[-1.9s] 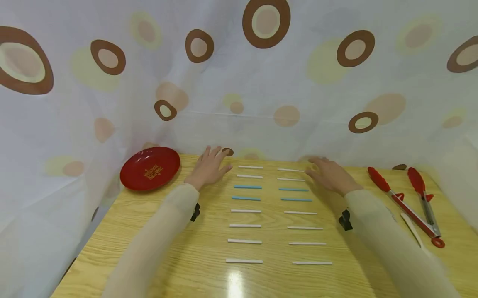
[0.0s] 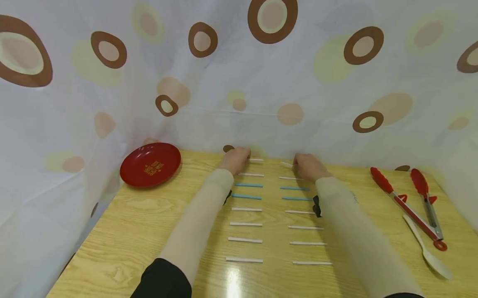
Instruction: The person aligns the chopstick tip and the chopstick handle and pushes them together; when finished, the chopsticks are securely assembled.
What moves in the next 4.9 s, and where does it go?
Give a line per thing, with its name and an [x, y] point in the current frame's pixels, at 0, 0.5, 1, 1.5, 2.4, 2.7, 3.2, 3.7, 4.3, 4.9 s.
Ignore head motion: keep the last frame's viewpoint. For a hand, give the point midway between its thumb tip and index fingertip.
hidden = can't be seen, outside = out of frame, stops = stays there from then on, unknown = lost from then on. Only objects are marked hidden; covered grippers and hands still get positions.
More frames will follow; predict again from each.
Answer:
white chopstick handle: [252, 160] [254, 157] [253, 164] [257, 170] [262, 172] [262, 173] [263, 174] [262, 176] [254, 181] [236, 177]
white chopstick tip: [291, 166] [300, 162] [293, 170] [284, 173] [283, 173] [282, 173] [282, 175] [280, 175] [269, 177] [250, 161]
left hand: [254, 160] [256, 157] [254, 166] [257, 171] [263, 174] [265, 175] [266, 176] [264, 178] [256, 182] [238, 184]
right hand: [297, 166] [307, 166] [299, 172] [291, 174] [292, 174] [291, 175] [289, 175] [285, 176] [278, 176] [287, 172]

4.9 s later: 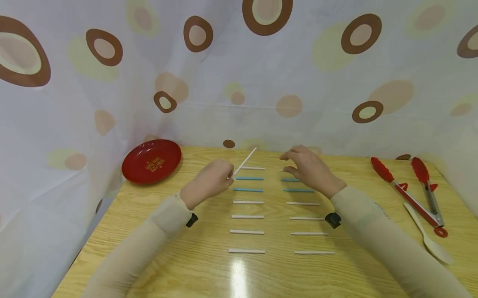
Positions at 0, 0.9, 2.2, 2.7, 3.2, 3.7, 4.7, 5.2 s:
white chopstick handle: [236, 171] [195, 180] [186, 183] [185, 184] [184, 186] stops
white chopstick tip: [249, 156] [200, 163] [192, 166] stops
left hand: [238, 178] [198, 184] [192, 183] [194, 184] [212, 171] [248, 166] [260, 169] [253, 165]
right hand: [286, 166] [295, 169] [295, 171] unknown

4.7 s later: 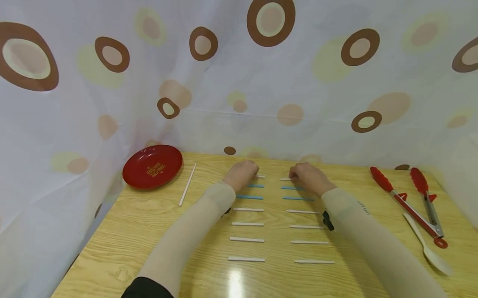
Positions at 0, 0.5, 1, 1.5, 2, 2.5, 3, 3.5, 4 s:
white chopstick handle: [257, 175] [250, 170] [250, 167] [260, 168] [263, 172] [265, 171] [266, 173] [264, 174] [260, 179]
white chopstick tip: [289, 179] [292, 175] [295, 168] [285, 170] [282, 171] [280, 171] [279, 173] [277, 174] [273, 176]
left hand: [260, 176] [254, 171] [254, 168] [263, 170] [266, 173] [266, 171] [265, 173] [260, 175] [260, 180]
right hand: [294, 178] [297, 175] [301, 170] [291, 172] [289, 173] [289, 172] [287, 173] [285, 173] [282, 176]

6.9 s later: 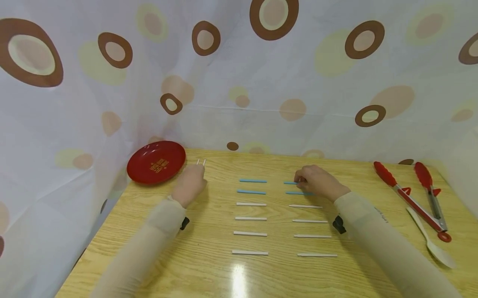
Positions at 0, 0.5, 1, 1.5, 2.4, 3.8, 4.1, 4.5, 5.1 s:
blue chopstick handle: [253, 180] [253, 180] [253, 180] [258, 183] [253, 172] [266, 168] [267, 166] [267, 166] [270, 168]
blue chopstick tip: [294, 183] [294, 183] [294, 183] [293, 183] [298, 175] [287, 167] stops
left hand: [209, 179] [247, 177] [261, 182] [260, 182] [255, 173] [268, 169] stops
right hand: [299, 184] [299, 184] [299, 183] [298, 183] [302, 175] [293, 169] stops

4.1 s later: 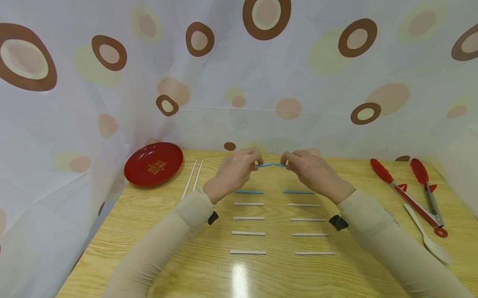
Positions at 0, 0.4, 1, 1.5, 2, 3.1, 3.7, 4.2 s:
blue chopstick handle: [261, 166] [261, 165] [265, 167] [263, 167] [263, 169] [262, 174] [252, 171] [230, 183]
blue chopstick tip: [283, 165] [283, 165] [281, 166] [281, 167] [280, 168] [277, 168] [267, 156] [240, 161]
left hand: [265, 167] [264, 166] [266, 167] [265, 167] [264, 168] [265, 176] [256, 176] [237, 183]
right hand: [289, 166] [288, 166] [289, 167] [289, 168] [288, 169] [286, 167] [289, 161] [296, 178]

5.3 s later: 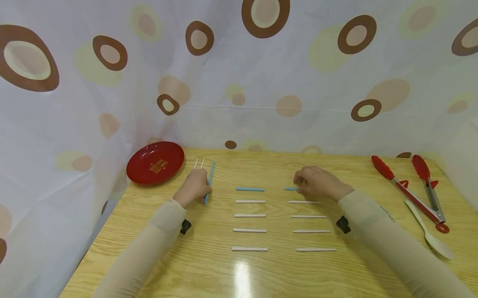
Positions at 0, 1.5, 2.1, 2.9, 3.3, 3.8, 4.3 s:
blue chopstick handle: [250, 190] [250, 190] [254, 189] [254, 180] [259, 174] [265, 174] [267, 172]
blue chopstick tip: [295, 190] [295, 190] [295, 188] [298, 180] [293, 174] [285, 174] [285, 172]
left hand: [215, 190] [251, 181] [258, 188] [259, 180] [264, 175] [269, 175] [270, 173]
right hand: [299, 186] [300, 186] [301, 186] [303, 179] [299, 173] [293, 173] [292, 173]

